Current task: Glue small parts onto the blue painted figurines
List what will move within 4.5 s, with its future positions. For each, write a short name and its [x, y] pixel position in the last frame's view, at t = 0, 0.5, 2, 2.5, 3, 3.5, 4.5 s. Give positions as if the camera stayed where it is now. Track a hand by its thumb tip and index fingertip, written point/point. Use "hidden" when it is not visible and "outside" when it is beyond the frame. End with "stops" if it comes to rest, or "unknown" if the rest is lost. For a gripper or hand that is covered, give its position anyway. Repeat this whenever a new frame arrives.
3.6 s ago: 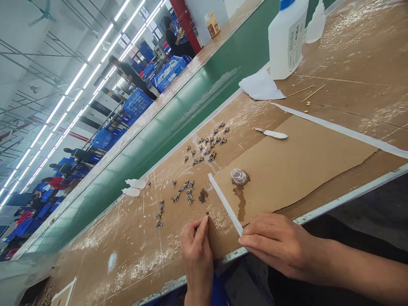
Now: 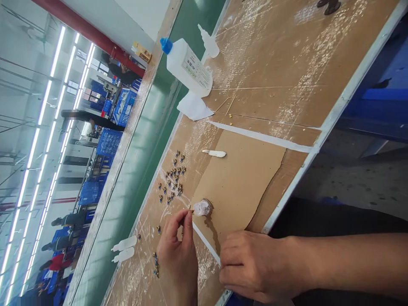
small blue and gold figurine: [191, 211] [182, 216] outside [212, 292] [214, 292] outside outside
white-handled craft knife: [215, 153] [215, 153] [215, 153] [215, 153] [206, 156] [244, 259] outside
left hand: [191, 215]/[187, 211] [179, 218]/[179, 219] outside [211, 299]/[209, 287] [216, 301]/[210, 289] unknown
right hand: [230, 284]/[235, 281] [231, 283]/[237, 281] outside [214, 152]/[220, 146] [210, 152]/[218, 150] [250, 275]/[256, 279] outside

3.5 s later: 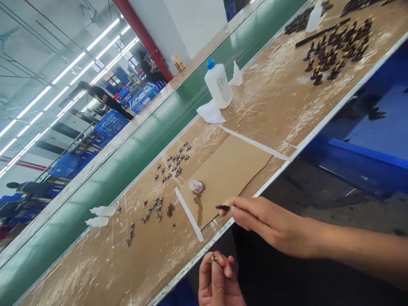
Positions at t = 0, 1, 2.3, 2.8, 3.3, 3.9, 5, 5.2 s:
small blue and gold figurine: [199, 261] [233, 293] outside outside outside [220, 281] outside outside
white-handled craft knife: [226, 208] [249, 271] [265, 291] [266, 290] [267, 292] [237, 252] [249, 295] [249, 295]
right hand: [230, 209]/[231, 222] [243, 278]/[234, 277] outside outside outside [243, 251]/[250, 258] outside/[251, 305] outside/[251, 305]

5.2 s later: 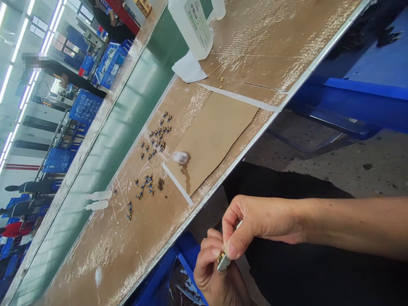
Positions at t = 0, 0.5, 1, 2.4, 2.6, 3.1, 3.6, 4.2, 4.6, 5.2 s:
small blue and gold figurine: [221, 256] [206, 233] [207, 234] [212, 255] [213, 255] [213, 256] [213, 257] [216, 257] [212, 250] [194, 232]
white-handled craft knife: [231, 245] [209, 207] [227, 214] [226, 233] [227, 233] [227, 232] [227, 233] [229, 233] [217, 213] [239, 204]
left hand: [225, 259]/[220, 256] [206, 236]/[207, 235] [206, 239]/[202, 235] [214, 259]/[208, 253] [214, 260]/[208, 254] [217, 257]/[211, 253] [216, 260]/[209, 257] [216, 263]/[210, 260] [216, 251]/[212, 251] [196, 236]/[194, 232]
right hand: [232, 259]/[232, 253] [213, 208]/[220, 214] [209, 221]/[218, 223] [224, 251]/[232, 248] [224, 252]/[233, 248] [225, 253]/[234, 246] [223, 253]/[233, 250] [227, 254]/[234, 249] [215, 219]/[223, 224] [220, 206]/[225, 213]

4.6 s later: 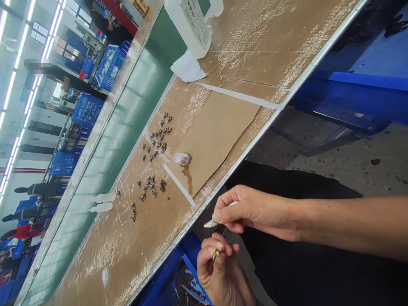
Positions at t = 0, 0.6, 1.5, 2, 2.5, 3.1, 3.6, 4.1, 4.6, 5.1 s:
small blue and gold figurine: [216, 253] [197, 234] [172, 159] [174, 155] [174, 155] [164, 168] [165, 203] [167, 201] stops
white-handled craft knife: [220, 216] [242, 206] hidden hidden hidden hidden [197, 110] stops
left hand: [220, 254]/[216, 254] [199, 238]/[197, 234] [171, 157]/[165, 161] [176, 153]/[167, 156] [175, 154]/[167, 156] [165, 166]/[155, 169] [161, 202]/[161, 206] [163, 200]/[162, 204] stops
right hand: [217, 222]/[226, 227] [223, 209]/[228, 215] unknown

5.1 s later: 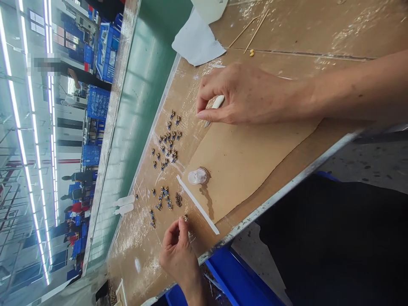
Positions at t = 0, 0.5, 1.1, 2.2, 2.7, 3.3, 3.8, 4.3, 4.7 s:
small blue and gold figurine: [186, 218] [186, 217] [185, 217] [195, 225] [196, 223] [193, 224] [177, 236] [176, 242] [175, 244]
left hand: [182, 218]/[181, 220] [183, 217]/[181, 220] [182, 217]/[180, 219] [193, 228]/[194, 226] [193, 226]/[195, 225] [189, 226]/[191, 226] [173, 240]/[174, 238] [169, 248]/[172, 243] [169, 251]/[172, 245]
right hand: [199, 114]/[203, 119] [199, 114]/[203, 120] [199, 113]/[203, 119] [210, 239]/[206, 233] [211, 239]/[207, 233] [211, 239]/[209, 233] [194, 229]/[193, 227] [195, 220]/[195, 219] [190, 216]/[192, 215]

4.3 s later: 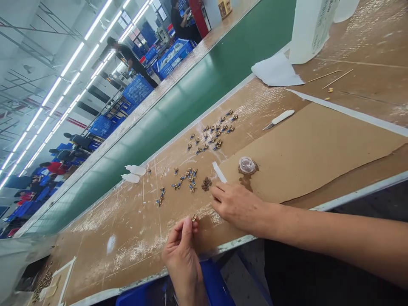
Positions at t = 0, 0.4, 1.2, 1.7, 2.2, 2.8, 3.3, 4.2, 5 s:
small blue and gold figurine: [194, 218] [193, 220] [200, 219] [200, 218] [200, 218] [202, 218] [228, 184] [244, 155] [230, 165]
left hand: [188, 220]/[188, 219] [187, 223]/[187, 221] [197, 221]/[193, 218] [198, 220]/[194, 217] [197, 220]/[193, 217] [199, 220]/[195, 217] [227, 185]/[217, 181] [248, 155]/[236, 157] [231, 161]/[218, 161]
right hand: [220, 206]/[219, 206] [216, 200]/[216, 202] [232, 208]/[221, 207] [233, 213]/[223, 215] [229, 208]/[216, 205] [230, 209]/[218, 206] [326, 159]/[312, 154] [333, 150]/[319, 150] [339, 151]/[327, 146]

